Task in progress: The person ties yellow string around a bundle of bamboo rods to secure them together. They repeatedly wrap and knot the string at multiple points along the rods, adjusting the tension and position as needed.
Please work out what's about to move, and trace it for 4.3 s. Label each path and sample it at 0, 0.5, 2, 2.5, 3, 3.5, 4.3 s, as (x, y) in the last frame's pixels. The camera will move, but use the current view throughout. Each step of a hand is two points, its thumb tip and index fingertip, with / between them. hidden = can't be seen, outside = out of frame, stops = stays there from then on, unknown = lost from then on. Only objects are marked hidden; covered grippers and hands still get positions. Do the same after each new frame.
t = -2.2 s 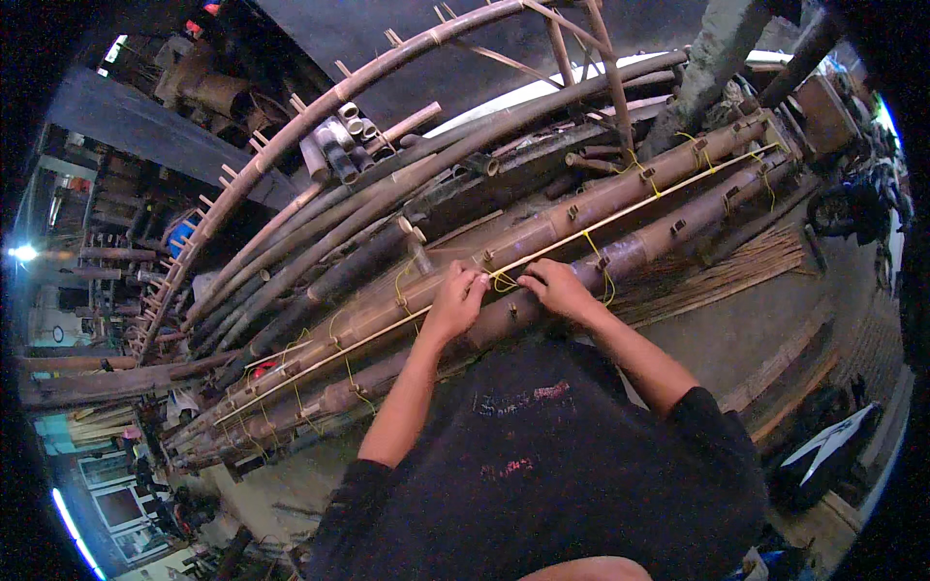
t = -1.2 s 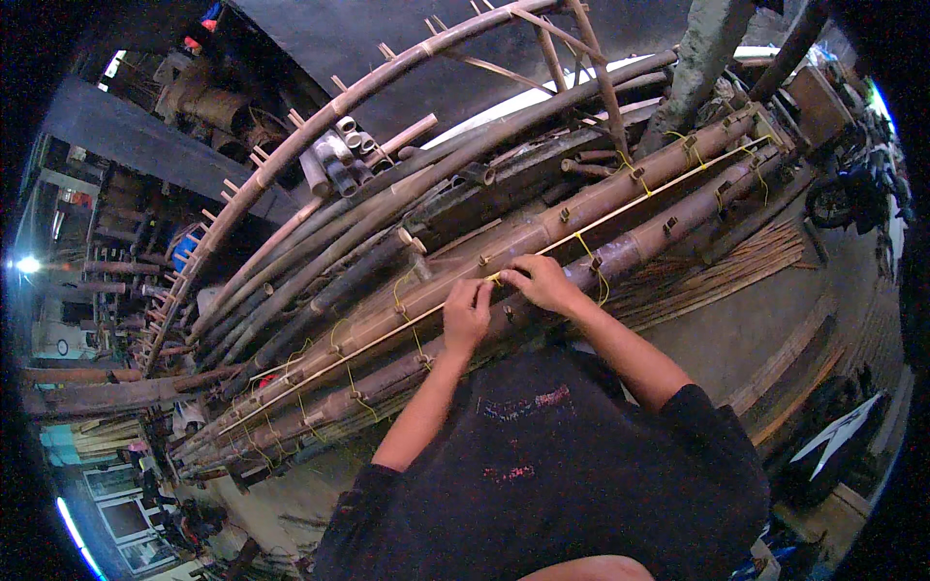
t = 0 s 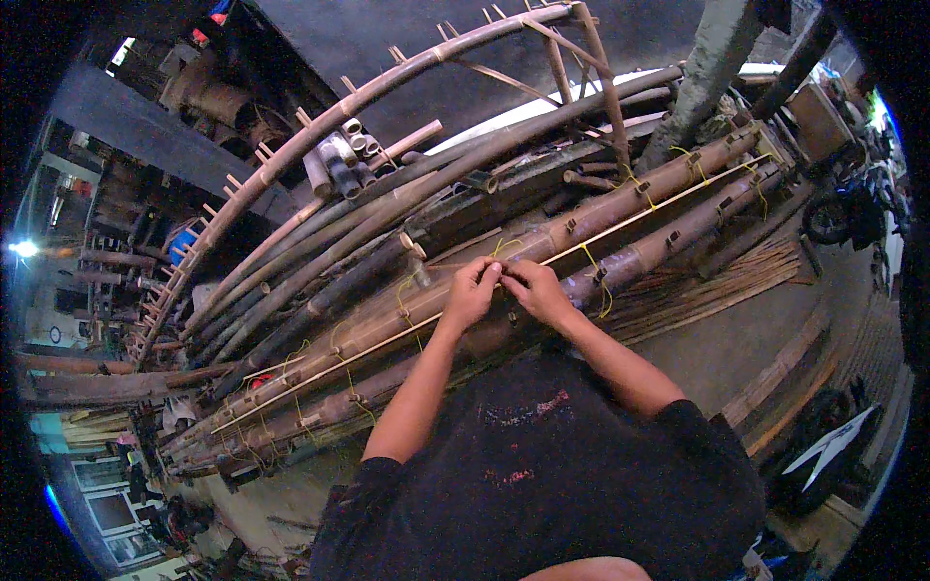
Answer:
yellow string: (501, 256) (507, 277) (496, 271) (511, 262) (504, 267) stops
left hand: (493, 266)/(499, 262) (485, 283)/(485, 280) (494, 263)/(502, 282) (508, 283)/(505, 285) (508, 277)/(505, 270) (493, 262)/(502, 268) (507, 285)/(503, 283)
right hand: (504, 284)/(504, 269) (510, 285)/(507, 270) (508, 287)/(504, 272) (516, 265)/(517, 257) (507, 273)/(505, 263) (514, 284)/(504, 270) (509, 270)/(514, 262)

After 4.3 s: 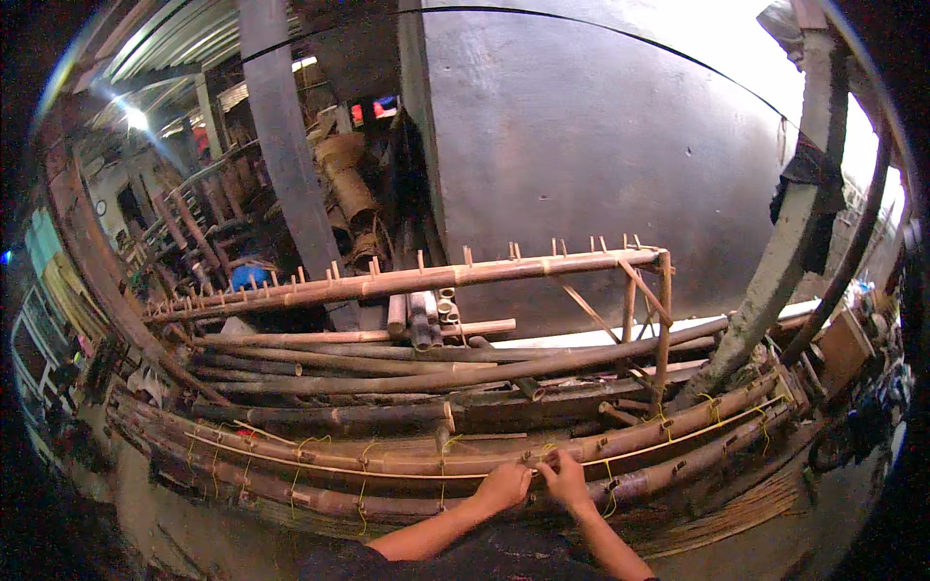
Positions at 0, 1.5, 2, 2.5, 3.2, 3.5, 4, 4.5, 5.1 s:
yellow string: (535, 459) (531, 493) stops
left hand: (530, 475)/(526, 473) (501, 485)/(502, 473) (440, 473)/(437, 464) (445, 484)/(444, 474) (456, 430)/(457, 433) (443, 436)/(441, 432) (405, 475)/(422, 463) (407, 477)/(422, 460) (419, 447)/(424, 446)
right hand: (540, 463)/(545, 458) (532, 513)/(532, 507) (453, 525)/(445, 532) (410, 482)/(409, 484) (465, 515)/(473, 517) (410, 512)/(418, 506) (424, 498)/(425, 489) (427, 490)/(431, 485) (422, 482)/(422, 473)

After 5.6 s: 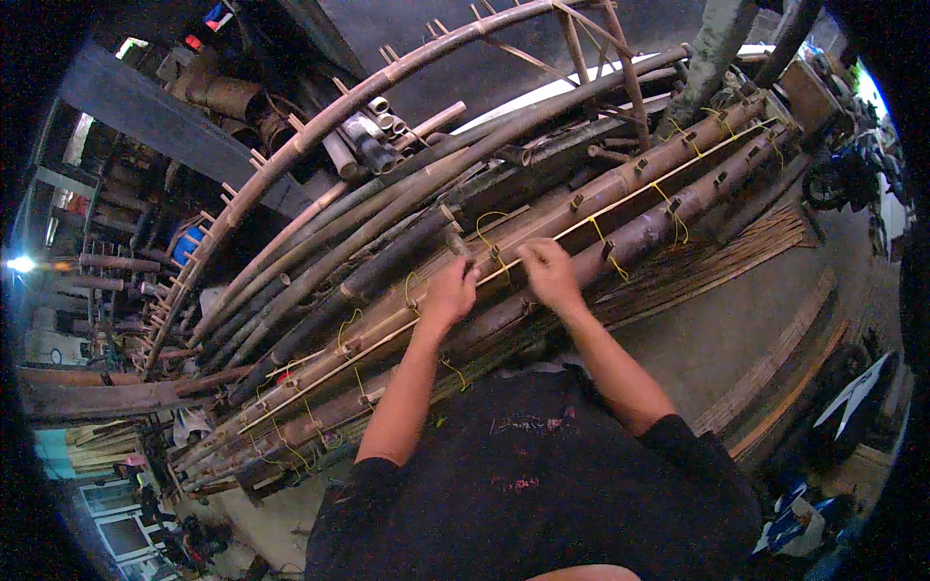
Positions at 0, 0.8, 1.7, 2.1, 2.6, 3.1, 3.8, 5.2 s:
yellow string: (494, 250) (481, 213) (483, 252) (463, 247) (475, 267) (493, 260) (504, 277) (516, 257)
left hand: (478, 277)/(474, 264) (501, 275)/(492, 270) (488, 269)/(483, 265) (476, 259)/(475, 253) (476, 277)/(470, 263) (423, 245)/(436, 257) (494, 262)/(495, 259) (498, 258)/(498, 268)
right hand: (524, 248)/(521, 247) (468, 251)/(451, 245) (489, 245)/(504, 240) (485, 279)/(483, 265) (482, 269)/(484, 263) (527, 257)/(531, 258) (511, 275)/(504, 261) (527, 242)/(526, 241)

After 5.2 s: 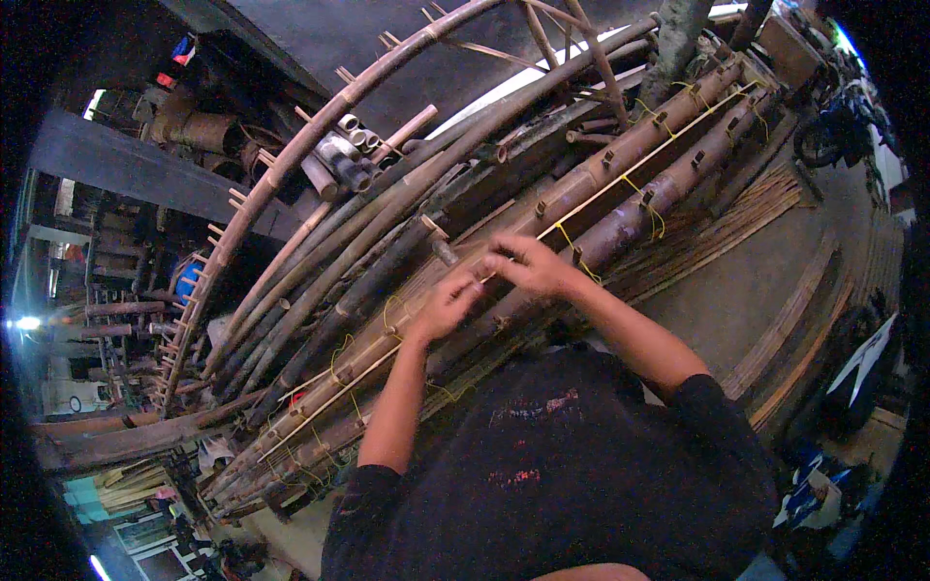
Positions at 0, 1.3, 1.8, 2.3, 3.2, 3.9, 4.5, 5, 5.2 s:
yellow string: (482, 276) (464, 279) (463, 276) (466, 276) (462, 273) (470, 287) stops
left hand: (467, 277)/(470, 285) (463, 288)/(463, 286) (442, 270)/(453, 276) (472, 301)/(469, 289) (440, 254)/(447, 263) (481, 175)/(465, 180) (776, 235)/(769, 226) (831, 362)/(826, 364) (850, 379)/(849, 381)
right hand: (489, 262)/(490, 259) (474, 291)/(470, 275) (473, 287)/(471, 276) (477, 287)/(478, 276) (473, 291)/(472, 278) (603, 360)/(602, 355) (721, 425)/(718, 426) (717, 426)/(710, 429) (741, 467)/(737, 479)

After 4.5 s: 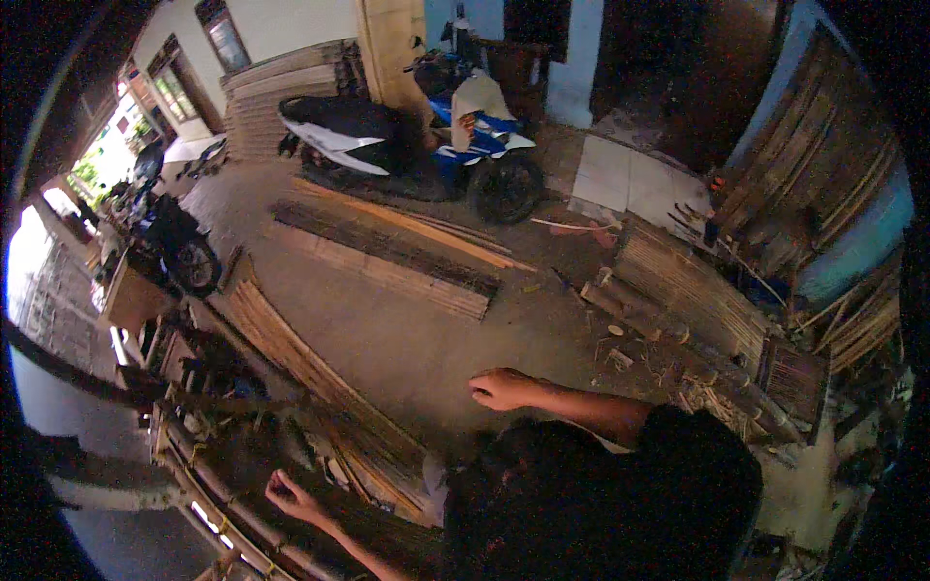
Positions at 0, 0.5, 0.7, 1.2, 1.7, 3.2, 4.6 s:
left hand: (278, 475)/(277, 477) (338, 288)/(345, 290) (339, 235)/(343, 229) (408, 228)/(412, 211) (555, 412)/(578, 398) outside outside
right hand: (474, 402)/(477, 395) (479, 378)/(486, 376) (501, 306)/(515, 295) (548, 180)/(574, 173) (503, 483)/(506, 488) outside outside

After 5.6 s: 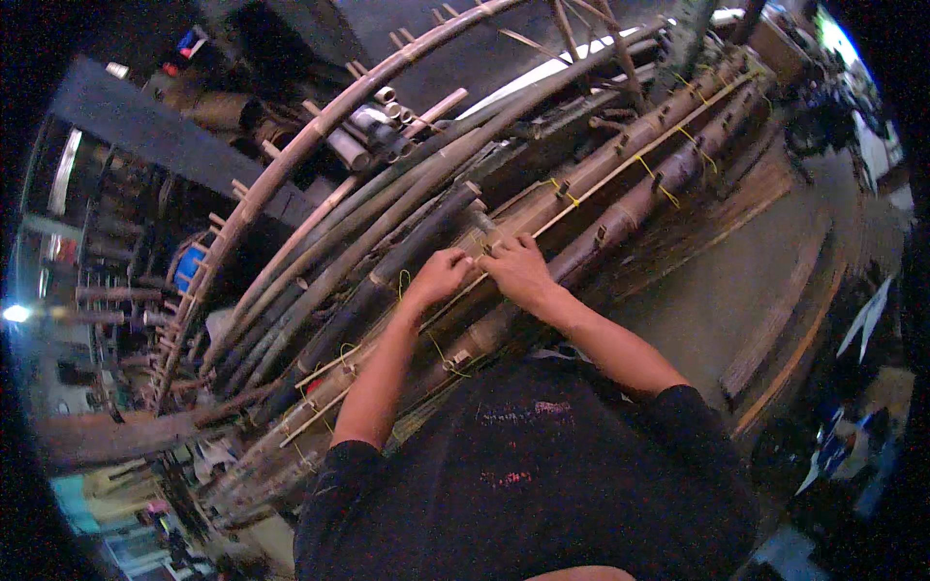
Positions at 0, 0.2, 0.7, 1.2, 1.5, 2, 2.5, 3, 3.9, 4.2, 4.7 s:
yellow string: (485, 253) (485, 255) (493, 259) (466, 272) (476, 251) (500, 282) (493, 277) (495, 269) (478, 270) (487, 262) (501, 265)
left hand: (471, 260)/(466, 266) (485, 263)/(477, 263) (500, 282)/(495, 271) (495, 275)/(486, 277) (492, 273)/(488, 272) (494, 276)/(487, 272) (493, 269)/(494, 264) (501, 285)/(496, 276) (468, 260)/(471, 248) (492, 271)/(477, 251) (497, 280)/(485, 274)
right hand: (490, 271)/(484, 261) (491, 273)/(492, 264) (504, 231)/(500, 242) (460, 259)/(462, 269) (471, 234)/(475, 241) (477, 195)/(494, 188) (510, 280)/(501, 267) (513, 266)/(516, 260) (515, 252)/(502, 240) (514, 273)/(504, 263) (512, 280)/(501, 269)

